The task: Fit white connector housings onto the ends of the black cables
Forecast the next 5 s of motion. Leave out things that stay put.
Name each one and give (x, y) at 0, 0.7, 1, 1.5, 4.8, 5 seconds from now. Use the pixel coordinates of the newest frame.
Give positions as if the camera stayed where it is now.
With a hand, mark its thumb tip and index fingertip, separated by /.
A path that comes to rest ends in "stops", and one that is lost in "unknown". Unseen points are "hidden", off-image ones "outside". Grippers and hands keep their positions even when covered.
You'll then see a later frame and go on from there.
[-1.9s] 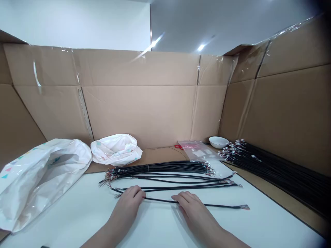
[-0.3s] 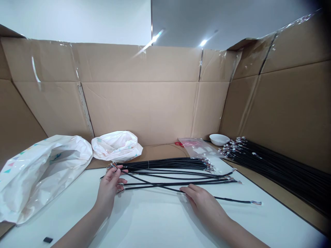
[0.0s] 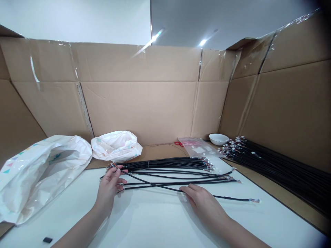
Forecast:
black cable with exposed wire ends: (178, 191) (162, 164) (146, 158) (142, 159) hidden hidden
left hand: (123, 168)/(122, 167) (98, 154)/(101, 152) (79, 143)/(82, 141) (63, 140)/(67, 138) unknown
right hand: (193, 194)/(180, 192) (205, 169)/(198, 166) (208, 167)/(203, 164) (206, 169)/(202, 166) (203, 151)/(205, 151) unknown

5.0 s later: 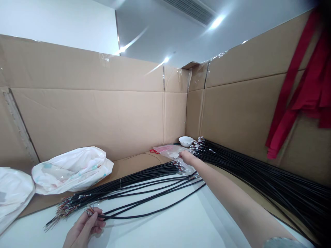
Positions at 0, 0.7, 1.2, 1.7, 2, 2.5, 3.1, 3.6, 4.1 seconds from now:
black cable with exposed wire ends: hidden (151, 229) (141, 203) (143, 208) outside outside (188, 222) (177, 223) (180, 228)
small white connector housing: hidden (126, 167) (118, 149) (117, 162) (115, 165) (96, 166) (85, 159) (97, 163) (106, 176)

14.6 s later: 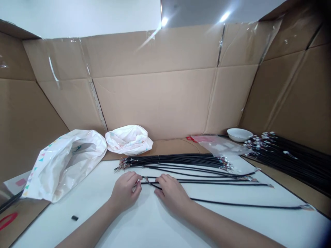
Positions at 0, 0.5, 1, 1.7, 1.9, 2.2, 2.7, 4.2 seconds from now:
black cable with exposed wire ends: (222, 203) (211, 206) (210, 201) (237, 210) (252, 215) (253, 216) (250, 216) (192, 206)
small white connector housing: hidden hidden hidden hidden hidden hidden (159, 161) (167, 171)
left hand: (138, 179)/(142, 181) (138, 193)/(144, 195) (147, 147)/(150, 147) (155, 154)/(156, 159) (157, 158)/(157, 161) (157, 156)/(158, 161) (159, 158)/(158, 166) (170, 168)/(166, 177)
right hand: (159, 190)/(157, 186) (166, 178)/(158, 173) (166, 172)/(157, 161) (175, 175)/(162, 160) (177, 174)/(162, 160) (178, 175)/(162, 162) (172, 174)/(164, 161) (172, 169)/(170, 184)

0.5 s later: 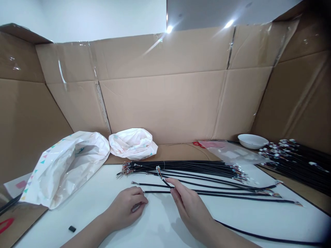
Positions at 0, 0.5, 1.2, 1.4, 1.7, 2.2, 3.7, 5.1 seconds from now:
black cable with exposed wire ends: (230, 227) (233, 224) (278, 245) outside outside outside (214, 233) (184, 190)
small white connector housing: hidden hidden hidden hidden hidden (168, 170) (178, 183) (174, 176)
left hand: (141, 204)/(148, 206) (153, 153)/(156, 152) (163, 162)/(164, 168) (166, 166)/(165, 170) (167, 164)/(166, 170) (169, 167)/(167, 176) (182, 181)/(177, 190) (176, 172)/(173, 178)
right hand: (173, 188)/(164, 182) (175, 183)/(164, 169) (186, 187)/(171, 169) (189, 186)/(172, 169) (190, 188)/(172, 171) (183, 186)/(173, 170) (185, 182)/(182, 199) (183, 191)/(182, 186)

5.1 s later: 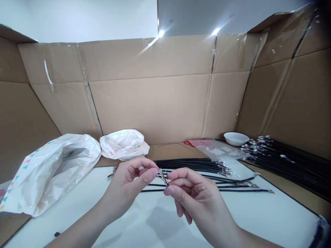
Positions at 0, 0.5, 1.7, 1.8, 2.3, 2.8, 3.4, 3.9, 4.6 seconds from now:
black cable with exposed wire ends: (167, 184) (166, 187) (170, 177) (169, 175) (185, 182) (184, 178) (176, 167) (177, 168) (177, 170)
small white connector housing: (158, 172) (157, 174) (167, 182) (166, 183) (151, 172) (165, 176) (165, 174) (168, 179) (169, 182)
left hand: (159, 168)/(158, 174) (156, 171)/(157, 173) (161, 183)/(163, 190) (161, 181)/(162, 188) (156, 174)/(167, 167) (169, 178)/(170, 172) (168, 174)/(167, 172) (174, 182)/(167, 179) (173, 187)/(166, 181)
right hand: (165, 184)/(166, 181) (165, 187)/(169, 180) (170, 180)/(162, 179) (172, 178)/(163, 180) (173, 173)/(170, 184) (178, 170)/(174, 182) (176, 171)/(176, 185) (178, 173)/(177, 189) (178, 176)/(175, 189)

